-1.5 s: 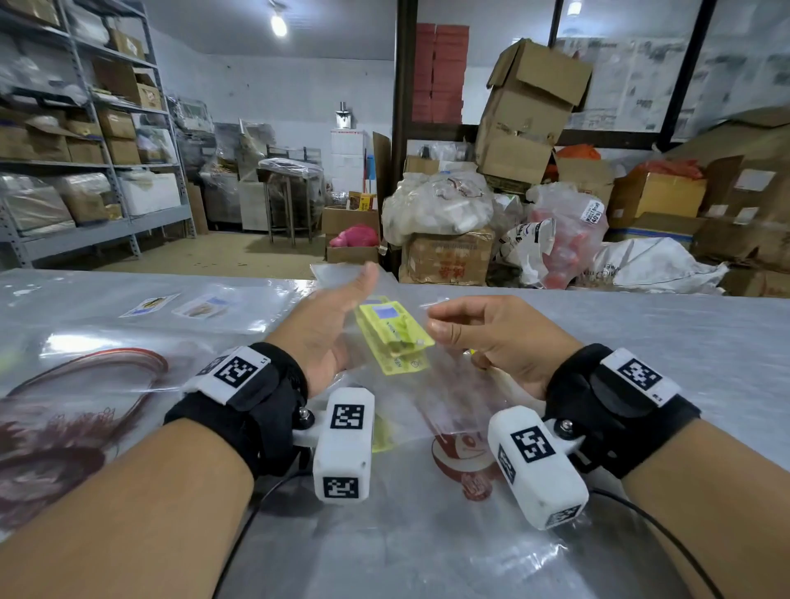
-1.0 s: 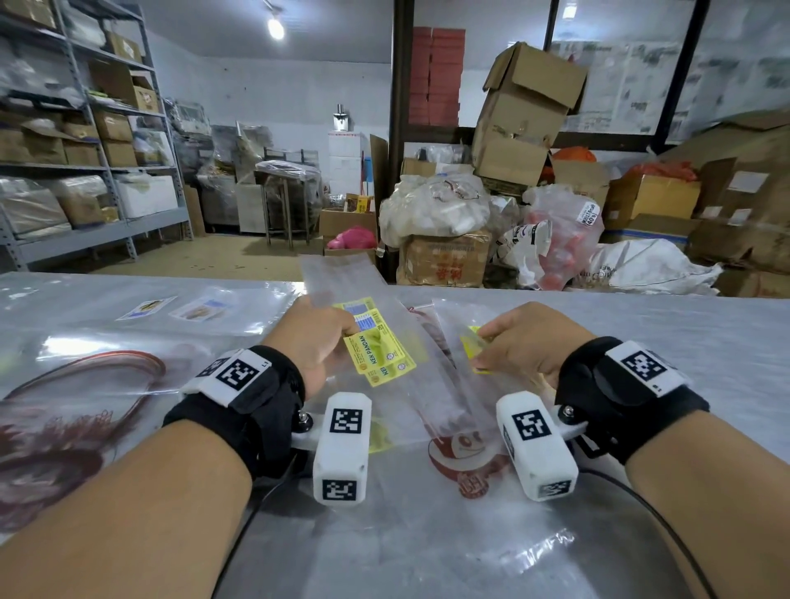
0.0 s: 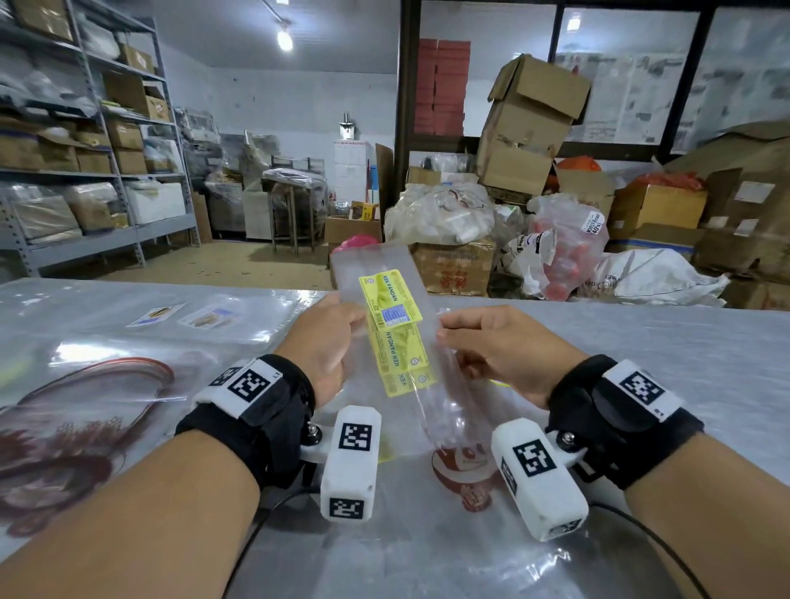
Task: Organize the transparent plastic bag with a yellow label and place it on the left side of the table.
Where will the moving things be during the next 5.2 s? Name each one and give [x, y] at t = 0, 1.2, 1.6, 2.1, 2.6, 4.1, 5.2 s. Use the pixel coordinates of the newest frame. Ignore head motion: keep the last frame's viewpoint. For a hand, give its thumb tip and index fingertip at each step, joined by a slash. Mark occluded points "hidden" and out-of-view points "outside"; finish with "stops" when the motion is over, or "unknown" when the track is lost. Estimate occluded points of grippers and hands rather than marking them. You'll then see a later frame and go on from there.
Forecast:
clear bags with long yellow labels: [399, 346] outside outside outside stops
clear bag with yellow picture label: hidden hidden hidden hidden [480, 373] [487, 342] [494, 354]
left hand: [361, 315]/[362, 306] outside outside [126, 317]/[133, 299] [429, 347]/[393, 327] [408, 299]/[405, 320] [366, 323]/[378, 329]
right hand: [437, 335]/[424, 330] outside outside [287, 279]/[285, 268] [469, 373]/[496, 356] [483, 285]/[481, 296] [491, 317]/[516, 341]

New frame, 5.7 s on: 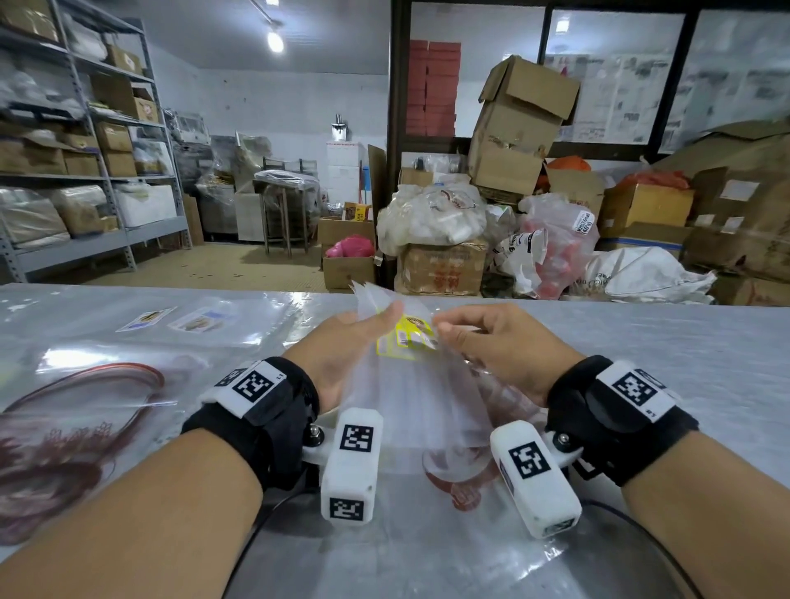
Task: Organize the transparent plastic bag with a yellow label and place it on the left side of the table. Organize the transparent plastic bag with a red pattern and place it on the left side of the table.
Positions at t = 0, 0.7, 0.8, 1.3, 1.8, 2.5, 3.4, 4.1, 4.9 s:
clear bag with yellow picture label: [407, 371] [336, 289] [260, 287] outside outside outside hidden hidden hidden
clear bag with red pattern: hidden hidden hidden hidden hidden hidden [419, 352] [405, 345] [387, 338]
clear bag with red pattern: hidden hidden hidden hidden hidden hidden [471, 377] [492, 373] [524, 296]
left hand: [417, 300]/[398, 322] [317, 267]/[338, 253] [258, 280]/[279, 265] outside outside [206, 289]/[204, 296] [403, 344]/[408, 331] [363, 314]/[367, 301] [346, 315]/[350, 307]
right hand: [439, 326]/[431, 330] [392, 266]/[368, 255] [337, 269]/[314, 256] outside outside [310, 246]/[309, 250] [473, 377]/[479, 355] [505, 316]/[501, 309] [542, 286]/[533, 296]

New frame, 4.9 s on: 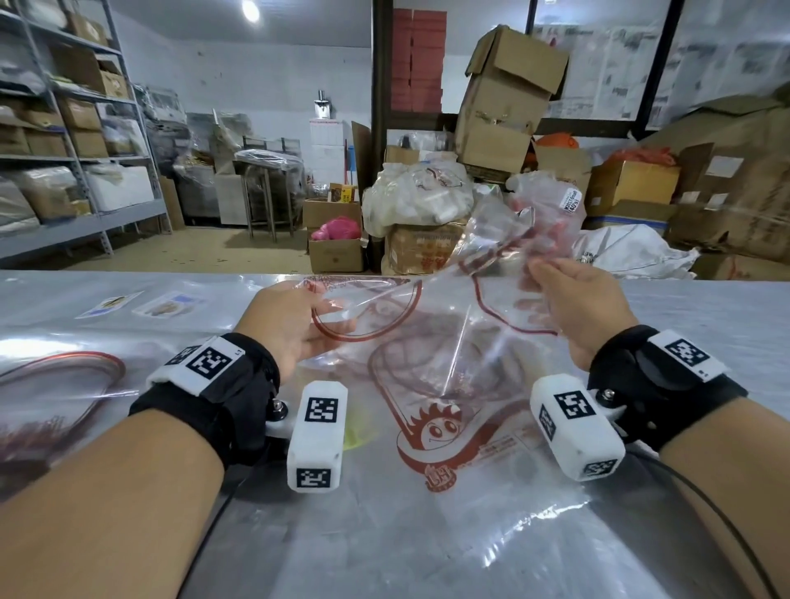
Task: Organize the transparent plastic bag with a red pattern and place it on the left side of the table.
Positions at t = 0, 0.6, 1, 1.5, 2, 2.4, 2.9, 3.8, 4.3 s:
clear bag with red pattern: [367, 319] [370, 325] [366, 322] [361, 326] [409, 340] [366, 318] [360, 320] [372, 338] [412, 343]
clear bag with red pattern: [509, 272] [529, 249] [560, 226] [540, 243] [431, 337] hidden hidden hidden hidden
clear bag with red pattern: [444, 408] [444, 408] [444, 408] [444, 408] [444, 408] [444, 408] [470, 345] [531, 216] [424, 352]
left hand: [322, 295]/[327, 286] [322, 302]/[337, 294] [314, 311]/[331, 295] [309, 300]/[323, 288] [383, 300]/[386, 303] [320, 307]/[323, 284] [314, 308]/[323, 289] [328, 323]/[345, 298] [380, 301]/[386, 301]
right hand: [528, 261]/[518, 272] [553, 245]/[530, 257] [593, 237]/[547, 240] [566, 241]/[533, 251] [474, 287]/[466, 283] [472, 332]/[483, 313] [489, 293]/[494, 302] [585, 223]/[553, 230] [466, 315]/[458, 311]

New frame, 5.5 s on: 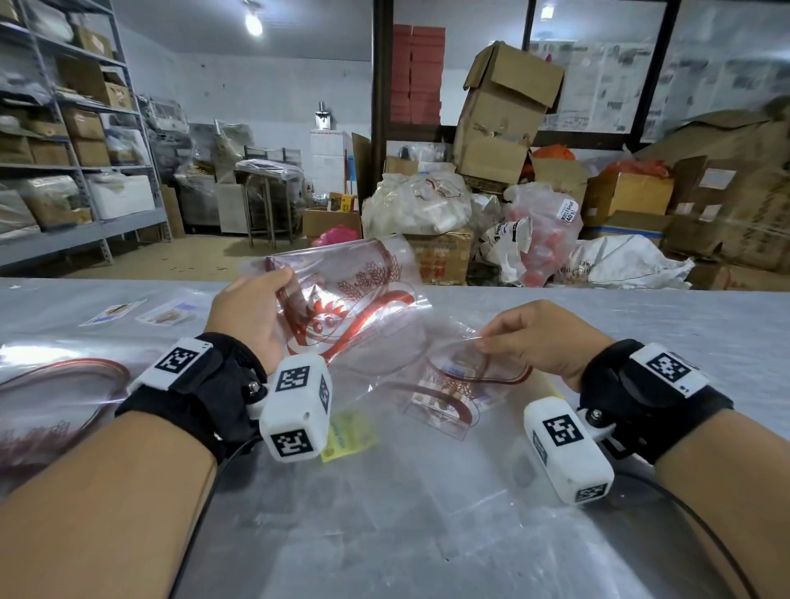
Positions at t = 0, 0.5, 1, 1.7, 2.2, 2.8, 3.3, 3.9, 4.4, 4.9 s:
clear bag with red pattern: [349, 309] [363, 337] [370, 342] [387, 348] [387, 348] [340, 300] [346, 318] [357, 333] [399, 340] [405, 341]
clear bag with red pattern: [469, 358] [499, 303] [530, 235] [428, 354] hidden hidden hidden hidden hidden hidden
clear bag with red pattern: [438, 395] [438, 395] [438, 395] [438, 395] [438, 395] [450, 369] [489, 275] [477, 245] [412, 340] hidden
left hand: [293, 273]/[295, 275] [318, 310]/[328, 311] [337, 308]/[343, 312] [387, 314]/[379, 310] [360, 279]/[360, 302] [297, 271]/[300, 269] [307, 293]/[309, 286] [340, 301]/[353, 307] [360, 312]/[367, 317] [361, 298]/[369, 308]
right hand: [472, 345]/[479, 348] [566, 283]/[552, 291] [580, 238]/[567, 245] [461, 327]/[436, 321] [463, 331]/[450, 323] [483, 372]/[490, 369] [542, 268]/[531, 262] [525, 263]/[514, 242] [470, 303]/[487, 266] [482, 288]/[470, 283]

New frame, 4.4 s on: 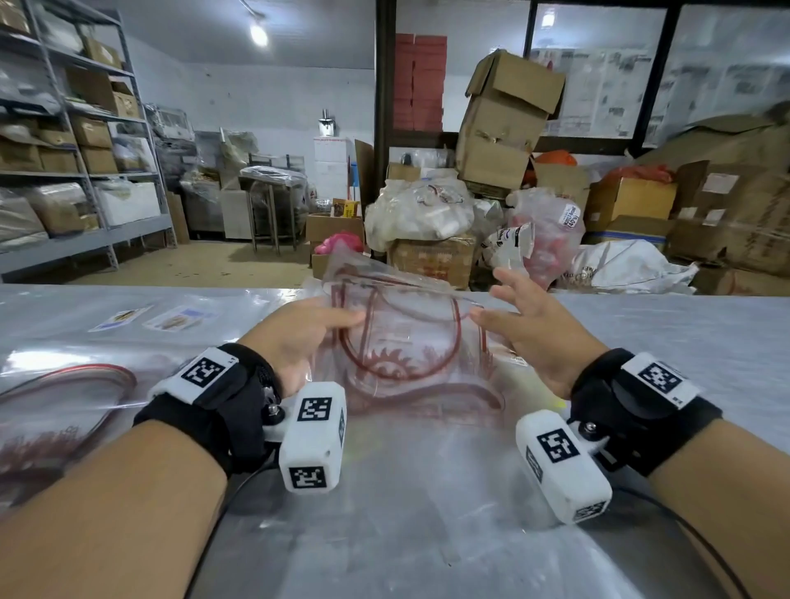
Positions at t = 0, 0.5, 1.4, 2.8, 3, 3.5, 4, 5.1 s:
clear bag with red pattern: [401, 346] [407, 347] [413, 351] [401, 342] [400, 344] [400, 339] [345, 305] [91, 394]
left hand: [363, 318]/[370, 323] [364, 303]/[372, 314] [362, 314]/[354, 328] [369, 327]/[363, 304] [370, 316]/[356, 303] [367, 311]/[356, 293] [262, 257]/[269, 266] outside
right hand: [471, 309]/[488, 272] [483, 294]/[472, 289] [486, 305]/[490, 289] [478, 324]/[483, 295] [478, 299]/[485, 297] [464, 301]/[464, 303] [394, 253]/[405, 259] [118, 389]/[144, 389]

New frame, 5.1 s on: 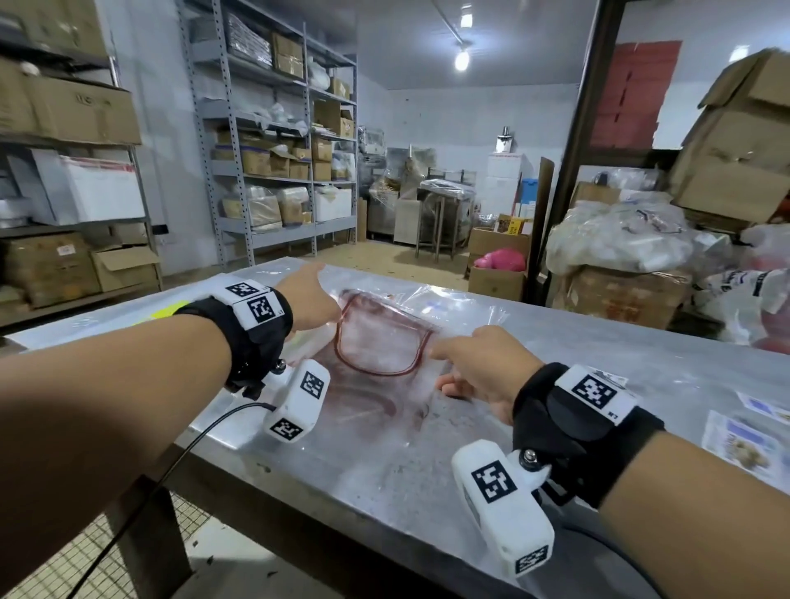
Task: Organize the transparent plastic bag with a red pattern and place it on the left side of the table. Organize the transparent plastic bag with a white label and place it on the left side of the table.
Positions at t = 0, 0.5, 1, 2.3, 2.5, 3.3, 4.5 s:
clear bag with white label: hidden hidden [608, 379] [772, 352] [748, 353] [625, 341] [642, 357]
clear bag with white label: hidden hidden hidden hidden hidden [779, 411] outside
left hand: [336, 312]/[322, 262] [361, 314]/[352, 290] [570, 311]/[566, 300] [655, 309]/[632, 351] [659, 336]/[644, 346] [603, 338]/[595, 305] [619, 347]/[620, 317]
right hand: [435, 355]/[452, 361] [447, 339]/[471, 313] [706, 354]/[711, 341] outside outside [766, 402]/[787, 368] outside

